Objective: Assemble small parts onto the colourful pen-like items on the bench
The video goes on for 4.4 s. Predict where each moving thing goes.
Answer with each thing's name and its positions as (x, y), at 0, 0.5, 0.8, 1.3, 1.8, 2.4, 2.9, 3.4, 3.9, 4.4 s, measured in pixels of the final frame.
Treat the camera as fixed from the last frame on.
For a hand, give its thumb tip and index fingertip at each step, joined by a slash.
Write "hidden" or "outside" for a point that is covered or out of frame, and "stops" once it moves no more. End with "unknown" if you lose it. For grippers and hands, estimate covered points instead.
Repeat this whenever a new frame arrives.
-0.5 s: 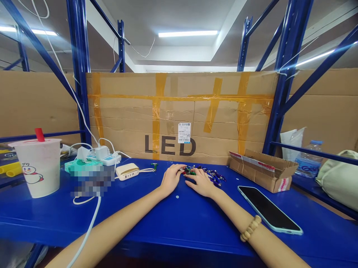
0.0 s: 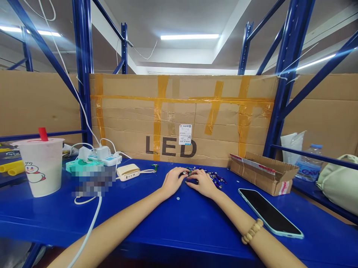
left hand: (187, 174)/(190, 172) (187, 175)/(191, 173) (188, 175)/(191, 173) (188, 174)/(191, 172) (182, 173)/(186, 170) (182, 171)/(184, 170) (185, 173)/(187, 173) (188, 180)/(190, 179) (190, 181)/(192, 182) (189, 178)/(191, 178)
right hand: (187, 183)/(186, 181) (186, 184)/(185, 184) (187, 185)/(187, 185) (191, 172)/(190, 174) (194, 173)/(192, 173) (188, 184)/(182, 183) (191, 184)/(186, 180) (187, 175)/(186, 171) (187, 177)/(185, 174) (188, 175)/(189, 176)

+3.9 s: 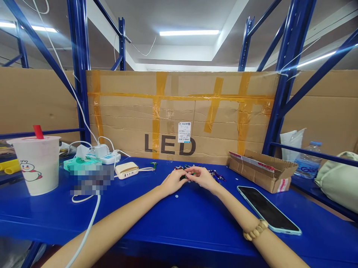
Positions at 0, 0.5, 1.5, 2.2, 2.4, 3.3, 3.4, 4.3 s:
right hand: (186, 175)/(184, 172) (187, 173)/(188, 174) (196, 182)/(190, 179) (193, 176)/(187, 172) stops

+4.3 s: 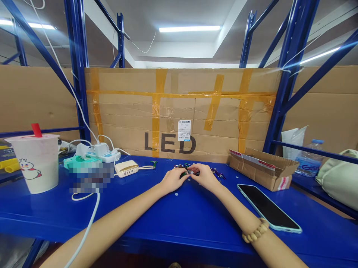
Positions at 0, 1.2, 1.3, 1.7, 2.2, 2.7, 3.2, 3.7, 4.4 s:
right hand: (191, 174)/(187, 170) (190, 169)/(188, 169) (190, 169)/(188, 168) (191, 167)/(187, 167) (190, 170)/(188, 168) (189, 172)/(189, 171) (190, 168)/(187, 166) (188, 169)/(188, 169) (188, 173)/(189, 175)

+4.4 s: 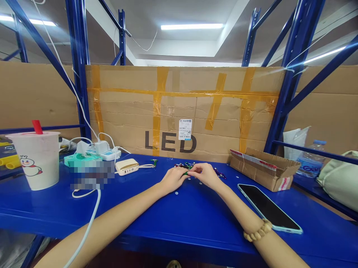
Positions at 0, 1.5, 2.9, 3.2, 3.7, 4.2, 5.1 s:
left hand: (189, 175)/(191, 175) (188, 171)/(188, 174) (189, 176)/(196, 170) (189, 176)/(197, 170) (189, 172)/(191, 170) (189, 170)/(190, 168) (170, 166)/(168, 162)
right hand: (188, 172)/(189, 175) (189, 170)/(189, 170) (190, 175)/(192, 176) (190, 174)/(193, 178) (190, 169)/(191, 174) (193, 162)/(191, 170) (200, 164)/(198, 169)

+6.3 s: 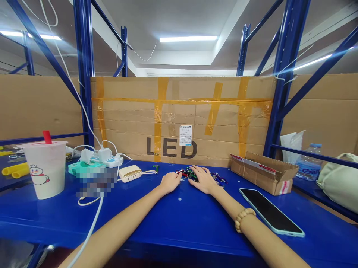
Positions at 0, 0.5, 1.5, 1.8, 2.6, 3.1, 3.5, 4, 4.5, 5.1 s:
green metallic pen-like tube: hidden hidden (196, 163) (174, 169) (174, 169) (176, 168) (177, 169) (181, 171) (178, 172) (169, 173)
left hand: (183, 171)/(179, 185) (183, 171)/(180, 185) (180, 162)/(175, 172) (183, 166)/(178, 172) (180, 170)/(177, 170) (180, 170)/(179, 170) (181, 169)/(180, 171) (182, 177)/(181, 173) (177, 178)/(175, 171) (166, 173)/(168, 164)
right hand: (190, 179)/(190, 168) (187, 176)/(188, 171) (196, 160)/(194, 162) (181, 173)/(185, 176) (184, 176)/(180, 175) (183, 177)/(182, 179) (184, 172)/(185, 178) (185, 168)/(186, 175) (183, 171)/(182, 179) (190, 176)/(188, 174)

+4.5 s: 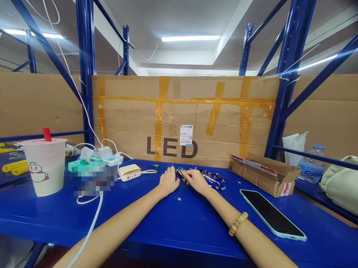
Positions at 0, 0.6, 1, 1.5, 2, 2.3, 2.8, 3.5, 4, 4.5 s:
green metallic pen-like tube: (177, 172) (168, 173) (162, 174) (155, 174) hidden hidden hidden hidden hidden hidden
left hand: (177, 177)/(175, 171) (165, 173)/(167, 164) (174, 175)/(170, 175) (185, 182)/(184, 185) (157, 173)/(158, 169) (171, 169)/(173, 167) (169, 170)/(172, 167) (172, 175)/(174, 170) (173, 175)/(173, 168) (176, 176)/(173, 167)
right hand: (182, 171)/(181, 179) (190, 176)/(188, 174) (191, 179)/(188, 177) (187, 177)/(185, 173) (187, 180)/(183, 176) (187, 180)/(184, 177) (186, 175)/(183, 171) (186, 176)/(182, 172) (186, 177)/(182, 175) (185, 179)/(180, 177)

